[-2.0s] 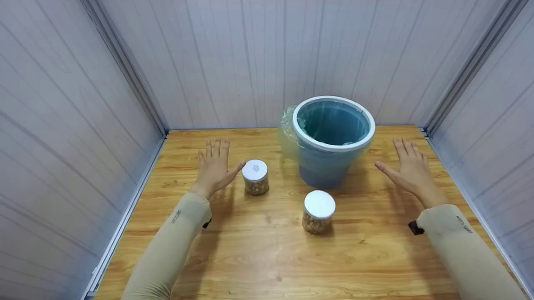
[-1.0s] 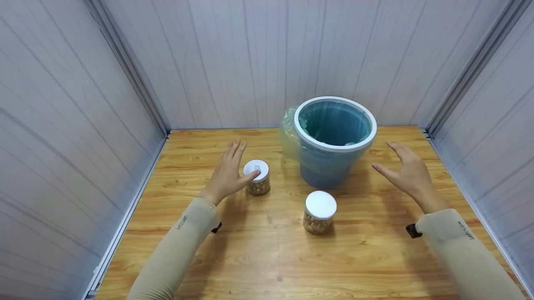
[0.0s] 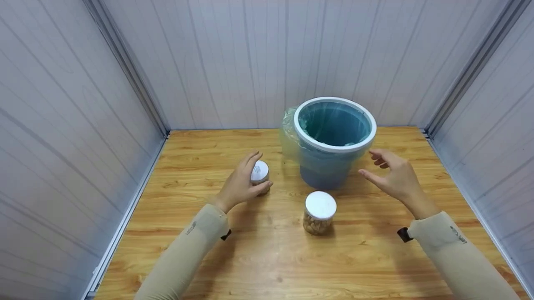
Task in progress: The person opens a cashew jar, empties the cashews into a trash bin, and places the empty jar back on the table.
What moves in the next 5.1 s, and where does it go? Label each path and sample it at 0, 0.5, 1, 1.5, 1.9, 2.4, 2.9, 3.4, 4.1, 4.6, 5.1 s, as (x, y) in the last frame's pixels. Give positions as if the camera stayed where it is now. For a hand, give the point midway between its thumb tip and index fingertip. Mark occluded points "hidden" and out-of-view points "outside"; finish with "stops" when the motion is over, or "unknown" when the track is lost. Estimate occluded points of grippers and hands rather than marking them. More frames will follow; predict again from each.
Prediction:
left hand: (264, 166) (270, 171) (274, 176) (277, 179) (279, 183) (282, 186) (287, 192) (290, 196) (292, 199) (294, 200) (296, 201)
right hand: (362, 162) (353, 166) (345, 172) (340, 177) (334, 180) (327, 186) (321, 195) (317, 201) (314, 203) (313, 205) (314, 200)

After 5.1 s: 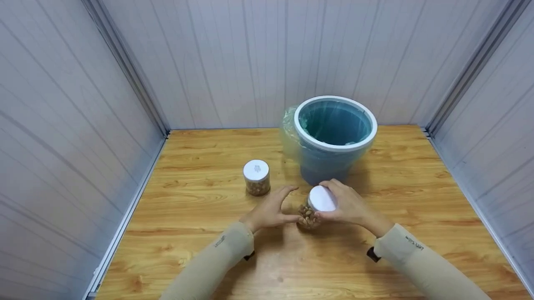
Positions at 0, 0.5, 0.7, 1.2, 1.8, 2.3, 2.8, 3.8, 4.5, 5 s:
left hand: (297, 200) (304, 203) (306, 204) (309, 206) stops
right hand: (315, 199) (315, 194) (316, 194) (314, 194) (312, 191) (314, 186) (314, 188) (314, 193) (316, 190) (314, 195)

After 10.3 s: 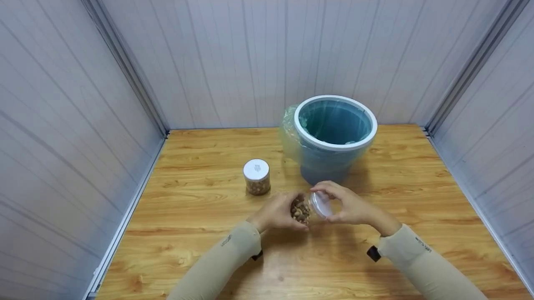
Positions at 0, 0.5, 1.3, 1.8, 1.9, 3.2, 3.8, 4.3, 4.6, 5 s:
white jar lid: (321, 203) (320, 201) (321, 202) (328, 200) (329, 199) (338, 197) (342, 195) (343, 197) (343, 199) (342, 203)
right hand: (316, 204) (313, 196) (314, 202) (318, 199) (320, 198) (328, 195) (332, 194) (334, 197) (334, 199) (334, 203)

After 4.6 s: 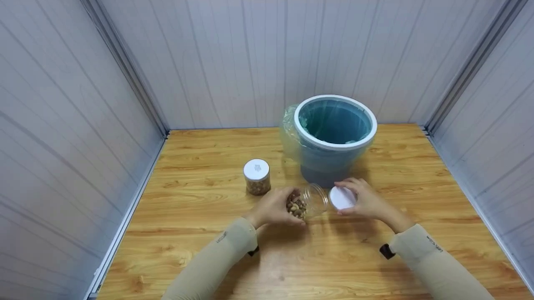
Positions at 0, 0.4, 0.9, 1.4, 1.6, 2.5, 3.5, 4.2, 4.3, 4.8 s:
white jar lid: (343, 198) (341, 202) (341, 208) (341, 210) stops
right hand: (334, 198) (333, 202) (334, 207) (333, 210) (333, 210) (334, 212) (334, 212) (333, 211) (334, 209) (340, 198)

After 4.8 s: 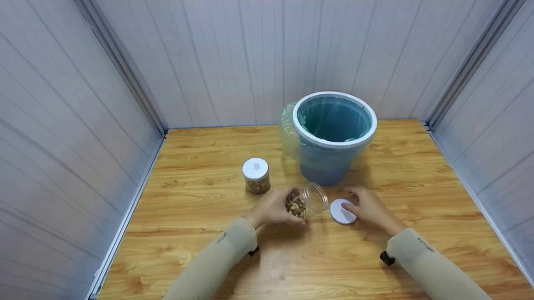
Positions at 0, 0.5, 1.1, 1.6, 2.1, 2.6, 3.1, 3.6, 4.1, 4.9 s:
right hand: (340, 196) (346, 191) (351, 182) (356, 177) (361, 169) (366, 162) (371, 154) (374, 145) (374, 136) (373, 120)

